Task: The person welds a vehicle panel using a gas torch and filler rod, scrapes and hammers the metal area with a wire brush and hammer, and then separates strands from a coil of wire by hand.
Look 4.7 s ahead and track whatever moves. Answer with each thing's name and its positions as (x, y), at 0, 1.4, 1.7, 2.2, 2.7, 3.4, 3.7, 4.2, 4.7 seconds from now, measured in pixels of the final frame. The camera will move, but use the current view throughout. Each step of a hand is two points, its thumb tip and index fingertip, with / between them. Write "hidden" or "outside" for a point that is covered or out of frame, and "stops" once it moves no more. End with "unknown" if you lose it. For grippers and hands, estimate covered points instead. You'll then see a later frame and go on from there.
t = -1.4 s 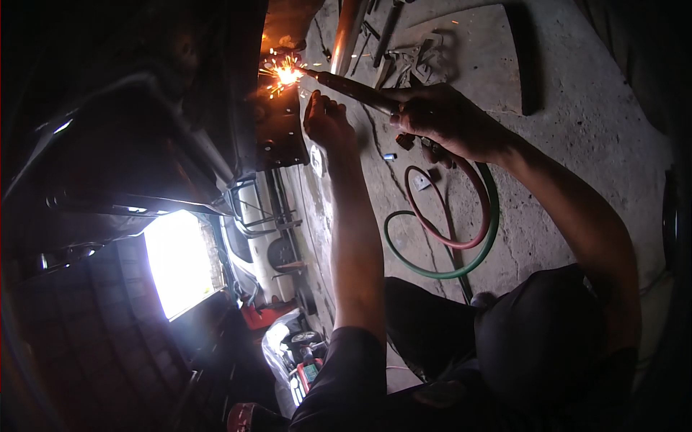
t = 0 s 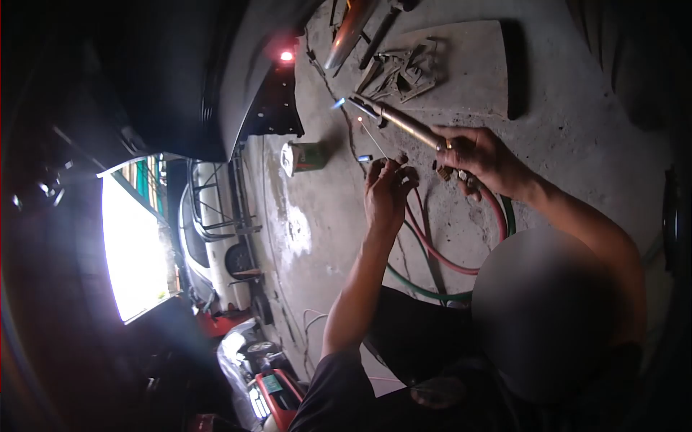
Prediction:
brass gas welding torch: (416, 129) (338, 202) (325, 239) (322, 248) (323, 238) (341, 214) (360, 196) (370, 198) (377, 200)
thin filler rod: (373, 139) hidden hidden hidden (317, 220) (326, 190) (339, 176) (349, 175) (360, 177)
steel-handled hammer: (348, 35) (348, 35) (348, 35) (371, 141) (376, 160) (425, 83) (384, 88) (342, 89) (314, 67)
left hand: (397, 166)/(396, 160) (333, 191)/(336, 192) (324, 234)/(328, 233) (324, 249)/(328, 247) (323, 239)/(327, 240) (339, 206)/(342, 208) (354, 186)/(357, 188) (365, 193)/(368, 192) (376, 197)/(377, 193)
right hand: (444, 155)/(436, 136) (404, 157)/(401, 150) (391, 136)/(380, 128) (404, 154)/(402, 152) (389, 173)/(386, 173) (371, 122)/(375, 108) (367, 132)/(371, 128) (336, 89)/(334, 89) (327, 79)/(326, 80)

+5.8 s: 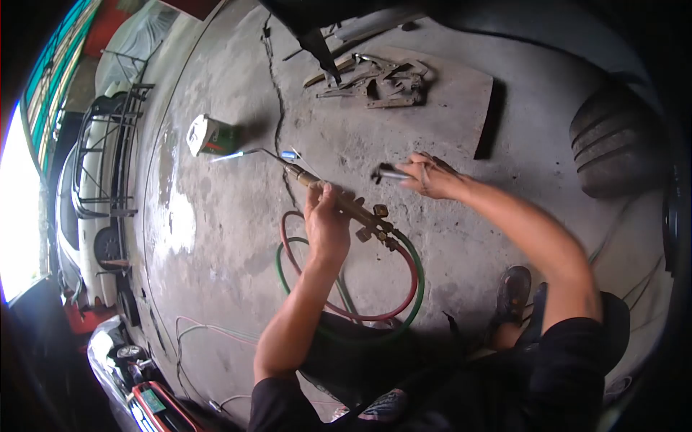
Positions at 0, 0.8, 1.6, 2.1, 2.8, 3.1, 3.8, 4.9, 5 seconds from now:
brass gas welding torch: (335, 197) (433, 203) (530, 173) (526, 174) (519, 172) stops
thin filler rod: hidden hidden (413, 169) (376, 133) (373, 130) (379, 126) (374, 120) stops
steel-handled hammer: (400, 175) (460, 183) stops
left hand: (329, 184)/(331, 183) (414, 190)/(428, 186) (429, 213)/(430, 195) (399, 199)/(404, 187) (401, 191)/(400, 181) (405, 186)/(406, 172) (399, 170)/(397, 156) stops
right hand: (403, 183)/(399, 169) (475, 272)/(456, 253) (581, 253)/(564, 194) (575, 244)/(551, 193) (570, 239)/(545, 189) stops

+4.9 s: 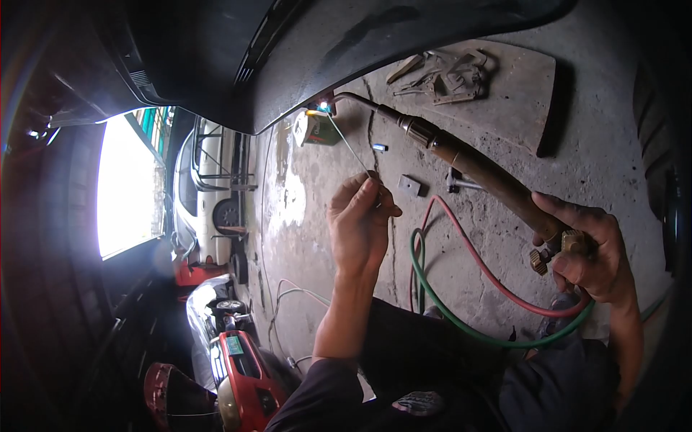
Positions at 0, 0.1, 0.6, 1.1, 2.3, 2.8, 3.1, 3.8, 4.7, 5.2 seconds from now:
left hand: (368, 183)/(374, 172) (368, 181)/(374, 171) (366, 181)/(373, 169) (362, 181)/(370, 169) (361, 183)/(367, 171) (361, 184)/(367, 172) (359, 181)/(366, 173) (357, 179)/(364, 172) (356, 179)/(365, 167) (354, 177)/(363, 163)

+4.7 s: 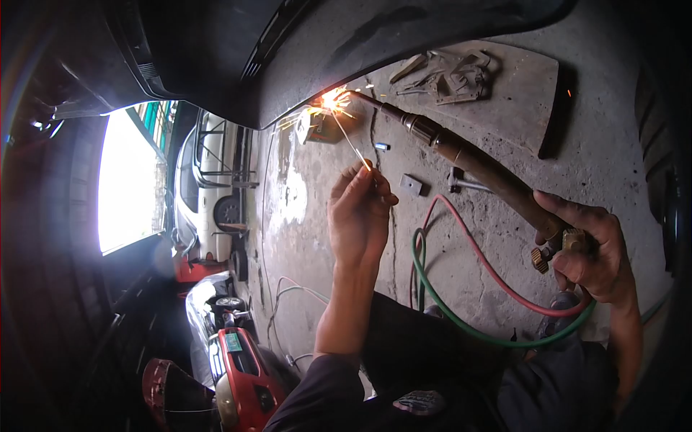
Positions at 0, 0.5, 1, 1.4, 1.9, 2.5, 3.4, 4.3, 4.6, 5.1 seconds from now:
left hand: (360, 175)/(368, 163) (357, 173)/(366, 160) (356, 172)/(364, 159) (358, 172)/(365, 160) (358, 169)/(365, 156) (357, 164)/(364, 157) (359, 164)/(365, 154) (357, 161)/(363, 153) stops

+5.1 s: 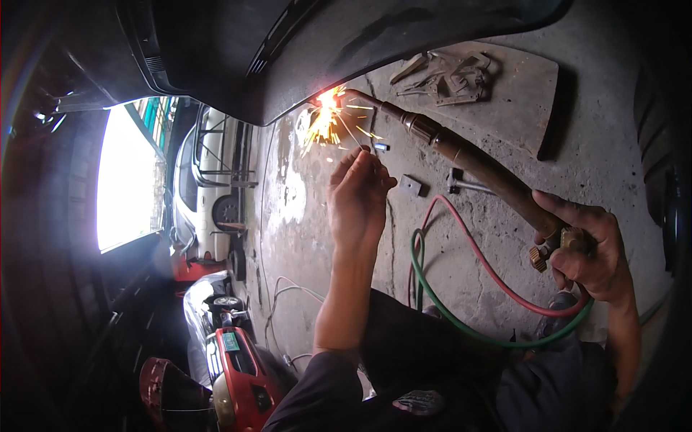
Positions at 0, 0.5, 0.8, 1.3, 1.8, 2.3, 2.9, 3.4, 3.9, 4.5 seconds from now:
thin filler rod: (349, 130) (367, 129) (377, 136) (361, 134) (352, 137) (352, 135) stops
left hand: (358, 157)/(364, 150) (383, 168)/(392, 166) (387, 170)/(393, 163) (380, 175)/(385, 169) (367, 172)/(375, 164) (364, 168)/(373, 161) (365, 163)/(371, 157) (364, 162)/(370, 157) stops

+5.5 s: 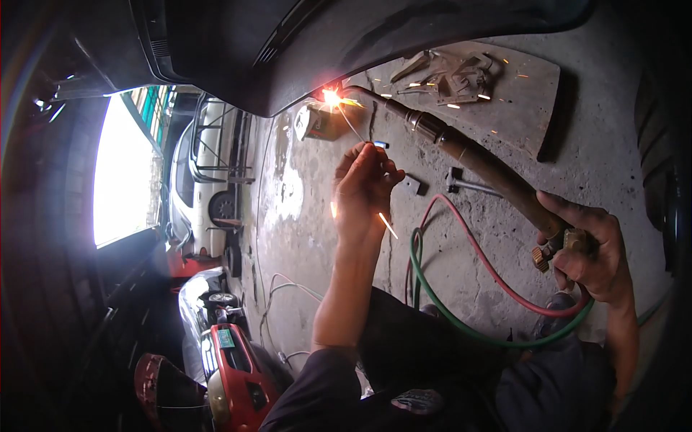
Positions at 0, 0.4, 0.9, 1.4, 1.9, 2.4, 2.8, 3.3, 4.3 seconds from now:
thin filler rod: (351, 124) (351, 124) (353, 124) (352, 125) (352, 123) (378, 119) (389, 108) (388, 112) (379, 115)
left hand: (362, 154)/(369, 148) (362, 154)/(369, 147) (366, 154)/(371, 148) (365, 156)/(370, 150) (361, 147)/(366, 144) (397, 149)/(399, 149) (413, 135)/(418, 131) (407, 130)/(411, 126) (400, 128)/(404, 125)

